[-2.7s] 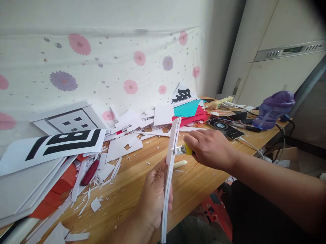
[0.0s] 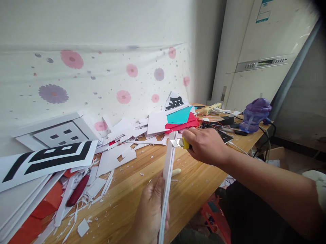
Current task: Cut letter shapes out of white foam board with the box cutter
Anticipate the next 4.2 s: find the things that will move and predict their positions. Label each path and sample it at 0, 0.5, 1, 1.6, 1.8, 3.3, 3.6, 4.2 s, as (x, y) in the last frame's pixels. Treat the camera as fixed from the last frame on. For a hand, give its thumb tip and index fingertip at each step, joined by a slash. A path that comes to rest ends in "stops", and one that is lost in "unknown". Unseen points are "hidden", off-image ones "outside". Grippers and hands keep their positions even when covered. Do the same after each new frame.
white foam board letter stroke stack: (167, 182) (167, 183) (165, 180) (166, 195) (168, 195) (170, 195) (172, 195) (165, 205)
yellow and black box cutter: (185, 143) (189, 138) (195, 147) (186, 161) (187, 158) (199, 141) (194, 147) (197, 150)
left hand: (163, 175)/(167, 172) (164, 177)/(171, 173) (163, 175)/(161, 171) (175, 178)/(176, 175) (173, 170)/(178, 175) (178, 179)/(179, 187) (181, 176)/(180, 186) (166, 156)/(174, 165)
right hand: (190, 143)/(188, 141) (194, 136)/(192, 135) (181, 148)/(182, 148) (167, 161)/(172, 164) (168, 161)/(174, 161) (181, 143)/(183, 149) (173, 146)/(180, 154) (172, 150)/(185, 163)

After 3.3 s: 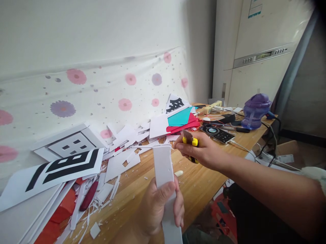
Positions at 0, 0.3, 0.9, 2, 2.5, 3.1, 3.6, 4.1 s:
white foam board letter stroke stack: (168, 197) (169, 197) (160, 206) (163, 209) (166, 218) (174, 223) (171, 178) (136, 152)
yellow and black box cutter: (192, 144) (187, 150) (187, 154) (202, 169) (202, 174) (196, 167) (194, 157) (192, 154)
left hand: (174, 181)/(177, 189) (178, 179)/(178, 188) (160, 162)/(169, 169) (175, 174)/(176, 183) (178, 182)/(179, 189) (192, 195)/(191, 203) (180, 177)/(174, 184) (161, 166)/(163, 180)
right hand: (175, 148)/(178, 153) (168, 151)/(175, 158) (164, 156)/(177, 166) (189, 167)/(192, 168) (188, 173)/(192, 173) (183, 170)/(187, 170) (177, 163)/(180, 167) (175, 148)/(180, 151)

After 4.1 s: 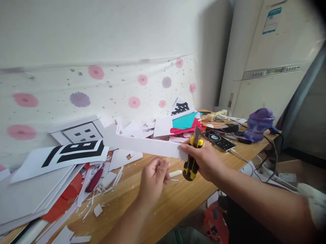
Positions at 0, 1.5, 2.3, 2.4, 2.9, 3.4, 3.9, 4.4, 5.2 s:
white foam board letter stroke stack: (145, 145) (140, 153) (136, 154) (135, 154) (137, 155) (137, 155) (140, 156) (142, 155) (146, 155)
yellow and black box cutter: (194, 153) (173, 171) (168, 180) (167, 180) (169, 180) (169, 179) (169, 178) (170, 176) (171, 180)
left hand: (165, 160)/(165, 172) (146, 159)/(153, 161) (136, 158)/(145, 161) (135, 158)/(144, 162) (137, 158)/(144, 166) (138, 158)/(144, 167) (140, 156)/(145, 167) (142, 158)/(148, 168) (145, 158)/(151, 170)
right hand: (180, 146)/(182, 150) (160, 173)/(162, 173) (165, 179)/(164, 180) (165, 179)/(164, 180) (167, 180)/(163, 179) (168, 179)/(165, 177) (168, 177)/(165, 176) (165, 175)/(165, 175) (171, 175)/(166, 174)

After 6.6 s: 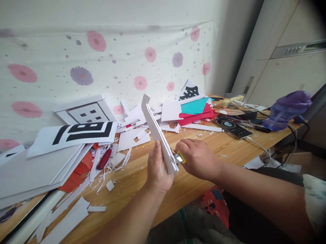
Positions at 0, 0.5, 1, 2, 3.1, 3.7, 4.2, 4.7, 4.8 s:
white foam board letter stroke stack: (158, 135) (161, 136) (163, 135) (169, 137) (176, 141) (177, 142) (178, 141) (175, 141) (174, 141)
yellow and black box cutter: (181, 158) (189, 139) (182, 158) (182, 149) (184, 143) (185, 136) (186, 133) (199, 135) (195, 138)
left hand: (158, 138)/(164, 150) (164, 140)/(168, 152) (166, 140)/(169, 150) (170, 143)/(172, 158) (174, 147)/(177, 163) (177, 149)/(177, 166) (178, 149)/(179, 165) unknown
right hand: (181, 154)/(179, 154) (183, 140)/(185, 143) (182, 153)/(180, 153) (184, 147)/(181, 144) (183, 141)/(182, 139) (188, 137)/(184, 133) (187, 131)/(185, 129) (183, 135)/(186, 140) (179, 142)/(183, 145)

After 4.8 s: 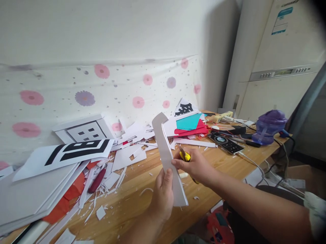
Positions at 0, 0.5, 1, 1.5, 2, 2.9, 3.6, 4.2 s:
white foam board letter stroke stack: (168, 160) (160, 174) (162, 186) (163, 188) (164, 190) (166, 196) (169, 198) (171, 197)
yellow and black box cutter: (186, 157) (175, 177) (173, 176) (173, 177) (172, 173) (174, 170) (178, 162) (179, 159)
left hand: (171, 170)/(174, 170) (150, 157)/(158, 165) (154, 156)/(162, 172) (153, 157)/(162, 169) (154, 158)/(163, 170) (160, 162)/(165, 175) (163, 163)/(168, 179) (166, 165)/(171, 181)
right hand: (171, 162)/(176, 164) (166, 183)/(172, 184) (173, 175)/(172, 174) (173, 173)/(171, 172) (175, 169)/(172, 169) (178, 165)/(174, 166) (181, 161)/(178, 159) (181, 158)/(178, 156)

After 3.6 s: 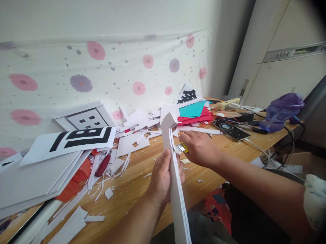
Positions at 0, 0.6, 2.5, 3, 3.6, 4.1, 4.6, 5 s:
white foam board letter stroke stack: (176, 182) (177, 180) (180, 175) (179, 189) (173, 188) stops
yellow and black box cutter: (183, 148) (184, 145) (197, 138) (195, 143) (177, 155) (178, 153) (179, 150) (189, 150)
left hand: (169, 148)/(174, 163) (172, 150)/(177, 165) (178, 152)/(180, 158) (174, 147)/(175, 150) (165, 144)/(171, 155) (164, 145)/(171, 159) (165, 145)/(171, 159) (167, 145)/(173, 161)
right hand: (186, 146)/(183, 145) (186, 144)/(183, 142) (184, 131)/(182, 136) (178, 138)/(183, 141) (179, 154)/(176, 152) (181, 150)/(178, 149) (181, 148)/(180, 148) (182, 154)/(188, 159)

